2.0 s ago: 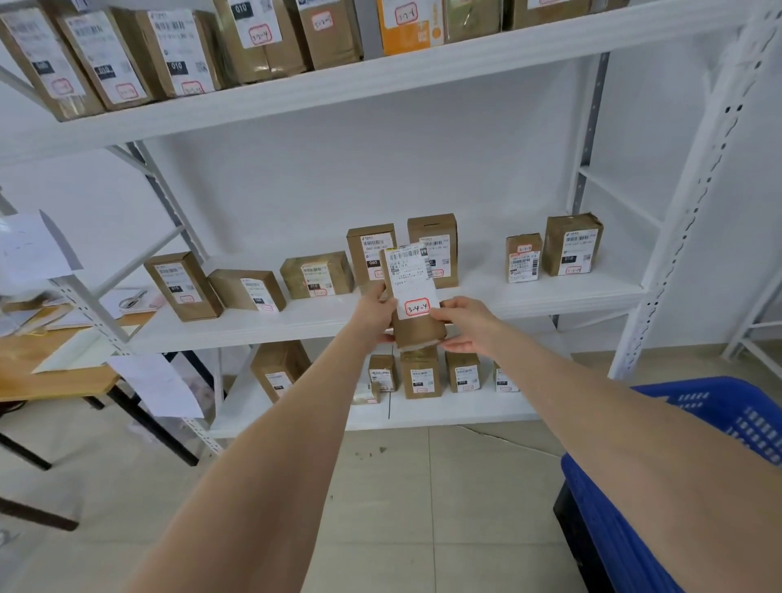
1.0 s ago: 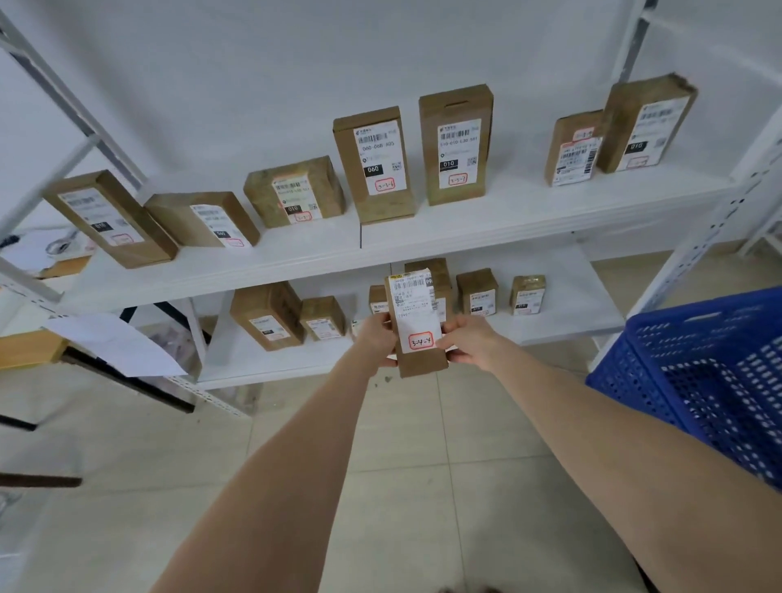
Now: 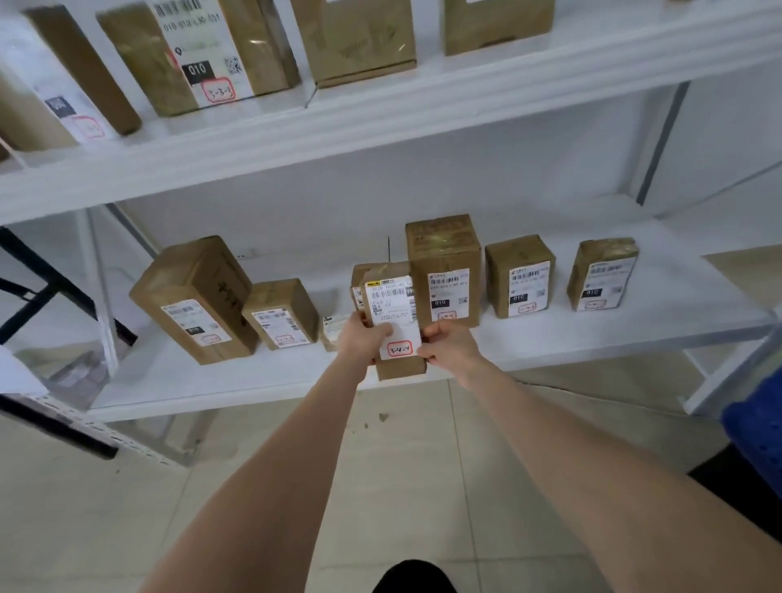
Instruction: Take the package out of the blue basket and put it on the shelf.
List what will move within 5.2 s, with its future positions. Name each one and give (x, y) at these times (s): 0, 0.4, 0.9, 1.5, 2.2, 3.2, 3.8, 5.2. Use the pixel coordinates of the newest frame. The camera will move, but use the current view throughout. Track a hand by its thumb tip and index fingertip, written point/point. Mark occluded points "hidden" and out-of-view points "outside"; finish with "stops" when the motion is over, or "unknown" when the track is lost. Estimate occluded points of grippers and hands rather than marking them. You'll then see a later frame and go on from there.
narrow brown box with yellow-topped white label: (393, 323) (394, 323) (412, 321) (431, 316) (430, 319) (421, 300) stops
left hand: (388, 329)/(378, 317) (388, 336)/(374, 323) (408, 337)/(394, 325) (426, 342)/(413, 322) (404, 309)/(416, 294) (400, 297)/(411, 278) (482, 285)/(485, 260) unknown
right hand: (416, 356)/(419, 340) (417, 361)/(420, 347) (433, 348)/(438, 339) (443, 339)/(460, 314) (459, 314)/(441, 280) (439, 305)/(433, 264) (521, 294)/(520, 262) unknown

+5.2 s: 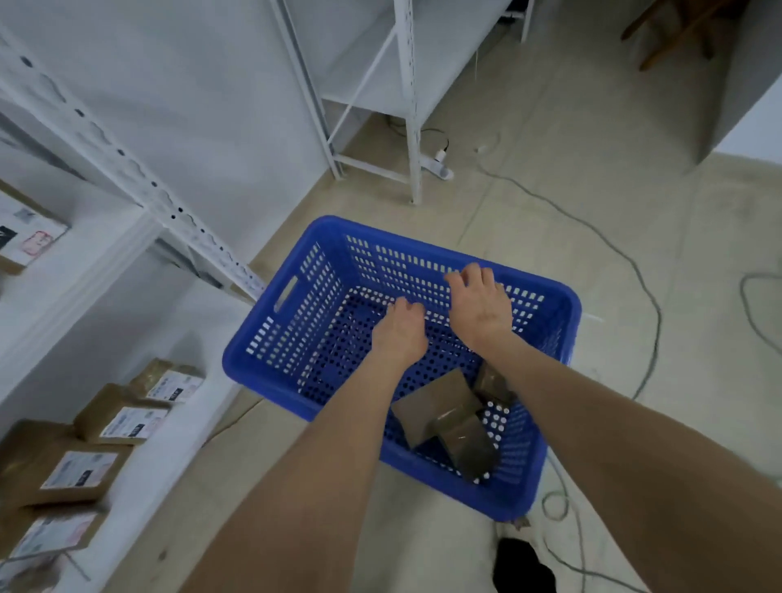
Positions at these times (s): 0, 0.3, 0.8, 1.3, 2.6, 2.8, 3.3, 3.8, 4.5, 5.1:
large flat brown box with white label: (433, 403) (433, 403) (426, 406) (377, 335) outside outside hidden hidden outside outside
left hand: (419, 331)/(416, 308) (417, 363)/(404, 357) (404, 388)/(408, 395) (346, 330)/(330, 347) unknown
right hand: (459, 302)/(454, 274) (450, 351)/(449, 329) (436, 376)/(456, 363) (408, 315)/(422, 317) outside outside outside outside outside outside

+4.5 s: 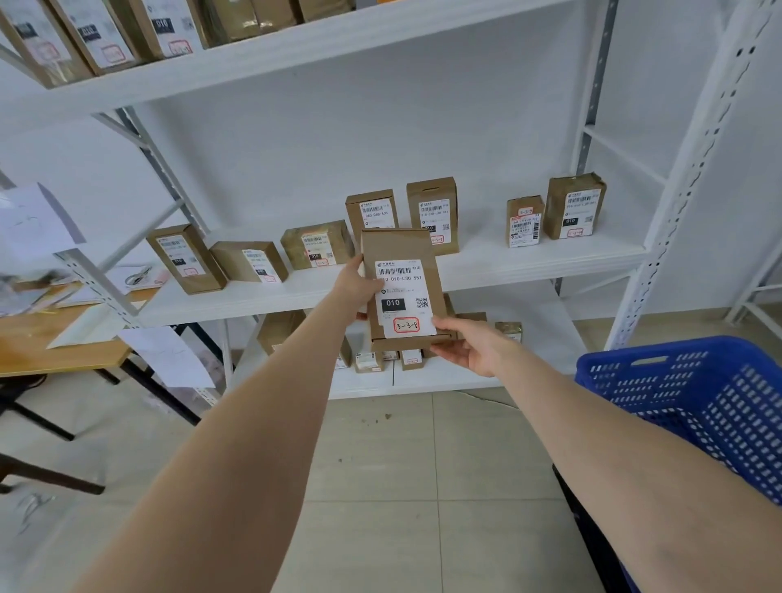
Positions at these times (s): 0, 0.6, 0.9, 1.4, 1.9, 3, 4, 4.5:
large flat brown box with white label: (403, 289) (426, 299) (442, 260) (486, 228) (489, 233) (487, 239) (485, 231) (486, 224)
left hand: (381, 283)/(363, 256) (409, 291)/(388, 276) (433, 222)/(403, 194) (477, 195)/(471, 170) (468, 209)/(473, 186) (474, 200)/(480, 182) (473, 192)/(479, 177) (470, 195)/(477, 175)
right hand: (428, 325)/(431, 328) (446, 324)/(450, 323) (462, 286)/(470, 275) (512, 203)/(537, 163) (517, 199)/(504, 179) (505, 207)/(496, 183) (506, 194)/(496, 176) (513, 194)/(504, 172)

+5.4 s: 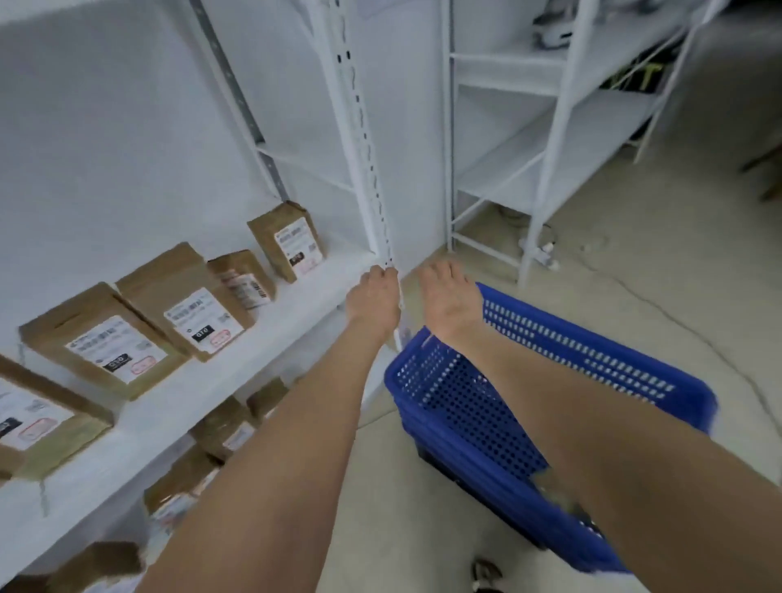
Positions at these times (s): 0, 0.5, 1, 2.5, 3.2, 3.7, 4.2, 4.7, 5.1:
small taped box with yellow-green label: (556, 489) (556, 489) (556, 489) (466, 309) (291, 414) (203, 497) (129, 562) (110, 564) (37, 576)
left hand: (386, 304)/(388, 272) (556, 371)/(550, 348) (537, 433)/(545, 435) (453, 317)/(379, 281) (265, 406)/(228, 412) (183, 486)/(166, 498) (117, 568)/(121, 543) outside/(102, 569) outside/(35, 587)
right hand: (433, 303)/(424, 269) (605, 375)/(606, 342) (546, 470)/(559, 440) (469, 259)/(456, 288) (325, 409)/(328, 396) (229, 465)/(269, 430) (177, 557)/(180, 523) (177, 551)/(166, 528) (123, 550)/(116, 530)

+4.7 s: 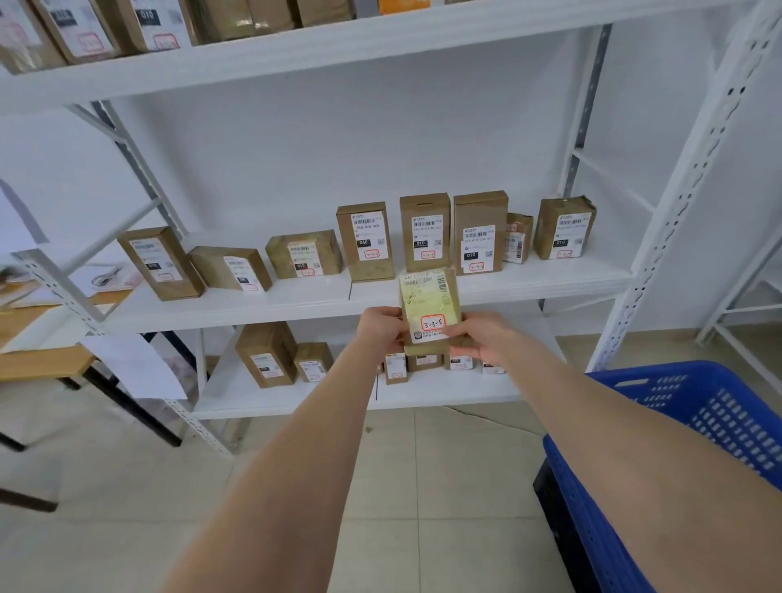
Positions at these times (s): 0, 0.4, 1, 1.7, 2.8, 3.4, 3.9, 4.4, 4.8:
small taped box with yellow-green label: (430, 311) (406, 293) (328, 273) (326, 273) (336, 263) stops
left hand: (406, 333)/(404, 321) (381, 317)/(382, 306) (305, 283)/(306, 272) (304, 287)/(312, 277) (320, 276)/(325, 250) (320, 269)/(328, 244) (322, 267)/(328, 240) (355, 249)/(367, 233) (542, 298)/(563, 280)
right hand: (440, 337)/(439, 325) (421, 317)/(423, 306) (338, 293)/(343, 281) (338, 285)/(336, 280) (342, 271)/(335, 246) (343, 266)/(336, 238) (344, 264)/(338, 237) (384, 261)/(379, 238) (573, 324)/(585, 292)

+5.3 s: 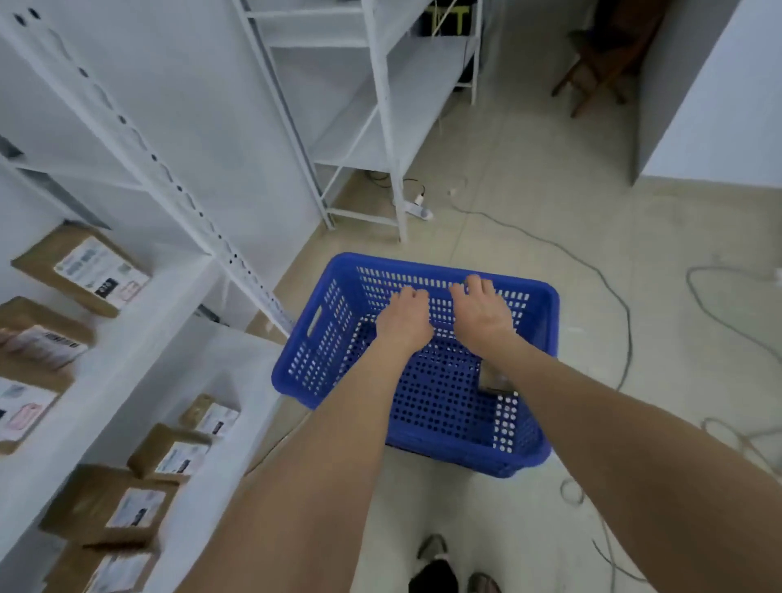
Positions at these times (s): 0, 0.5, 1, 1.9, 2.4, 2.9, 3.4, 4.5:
small brown box with white 010 label: (496, 379) (496, 379) (486, 363) (335, 279) (105, 429) outside outside outside
left hand: (420, 320)/(419, 292) (463, 345)/(461, 332) (469, 373)/(473, 376) (293, 278)/(294, 283) (75, 452)/(80, 464) outside outside unknown
right hand: (464, 320)/(457, 287) (491, 349)/(501, 338) (487, 360)/(506, 361) (350, 237)/(338, 276) (144, 414)/(146, 384) outside outside outside

